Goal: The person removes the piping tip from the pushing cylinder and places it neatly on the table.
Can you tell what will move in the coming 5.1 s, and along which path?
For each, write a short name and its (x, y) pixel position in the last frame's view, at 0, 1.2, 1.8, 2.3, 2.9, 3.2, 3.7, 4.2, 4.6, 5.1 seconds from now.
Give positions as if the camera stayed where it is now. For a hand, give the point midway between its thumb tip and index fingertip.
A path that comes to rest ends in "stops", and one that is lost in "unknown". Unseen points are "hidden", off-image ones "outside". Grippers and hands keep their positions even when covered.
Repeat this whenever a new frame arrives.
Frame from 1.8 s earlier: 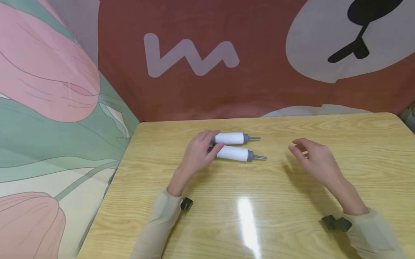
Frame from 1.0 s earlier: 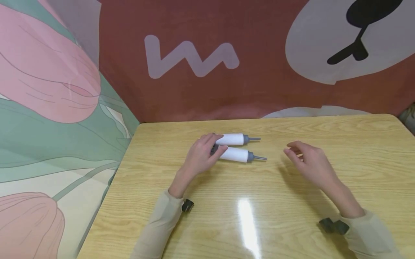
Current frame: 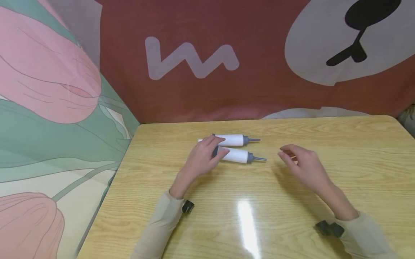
white piping cylinder with gray plunger: (231, 155) (231, 155) (231, 155) (231, 155) (231, 155) (231, 155) (234, 155) (234, 158) (236, 154) (240, 151)
gray piping tip: (255, 158) (255, 158) (255, 158) (255, 158) (255, 158) (255, 158) (250, 159) (251, 160) (256, 157) (261, 152)
left hand: (228, 146) (233, 153) (234, 154) (236, 152) (236, 149) (236, 151) (237, 157) (238, 163) (242, 158) (245, 155)
right hand: (281, 152) (271, 161) (266, 165) (261, 158) (255, 154) (253, 156) (252, 159) (252, 159) (256, 154) (260, 149)

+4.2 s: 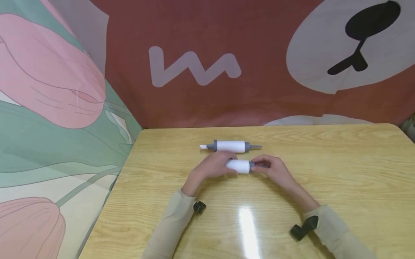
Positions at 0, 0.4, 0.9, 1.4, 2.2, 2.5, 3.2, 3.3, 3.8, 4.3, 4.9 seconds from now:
white piping cylinder with gray plunger: (236, 166) (238, 162) (242, 159) (242, 160) (245, 157) (245, 157) (247, 160) (247, 160) (249, 160) (251, 161) (251, 157)
gray piping tip: (253, 167) (258, 164) (263, 159) (265, 160) (272, 157) (273, 157) (274, 162) (274, 162) (275, 162) (277, 161) (277, 154)
left hand: (239, 169) (243, 164) (247, 162) (247, 162) (239, 159) (239, 159) (241, 161) (241, 161) (242, 161) (245, 165) (244, 160)
right hand: (253, 165) (258, 161) (262, 155) (265, 155) (273, 151) (272, 152) (271, 155) (272, 155) (273, 155) (274, 154) (278, 149)

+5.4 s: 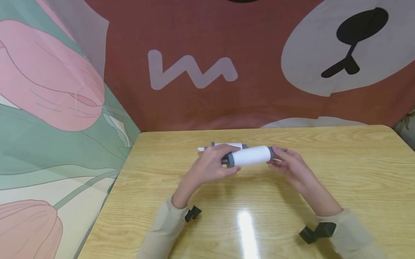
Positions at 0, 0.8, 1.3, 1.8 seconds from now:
white piping cylinder with gray plunger: (248, 157) (255, 162) (253, 165) (251, 166)
gray piping tip: (274, 153) (290, 154) (290, 160) (290, 162)
left hand: (242, 161) (251, 166) (248, 169) (244, 168)
right hand: (273, 150) (275, 153) (277, 157) (275, 158)

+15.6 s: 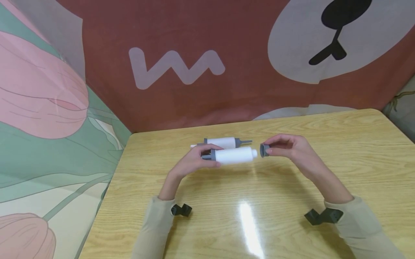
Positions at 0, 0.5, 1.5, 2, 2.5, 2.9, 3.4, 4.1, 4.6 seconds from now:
white piping cylinder with gray plunger: (231, 156) (232, 157) (230, 162) (230, 163) (228, 164) (228, 164) (228, 169) (229, 178) (229, 178)
gray piping tip: (265, 150) (265, 150) (265, 150) (264, 151) (263, 152) (263, 152) (262, 152) (259, 154) (256, 156)
left hand: (224, 158) (225, 159) (225, 163) (224, 164) (223, 165) (223, 166) (223, 160) (234, 152) (242, 158)
right hand: (266, 148) (266, 148) (266, 149) (266, 149) (265, 150) (265, 150) (264, 150) (262, 151) (258, 153)

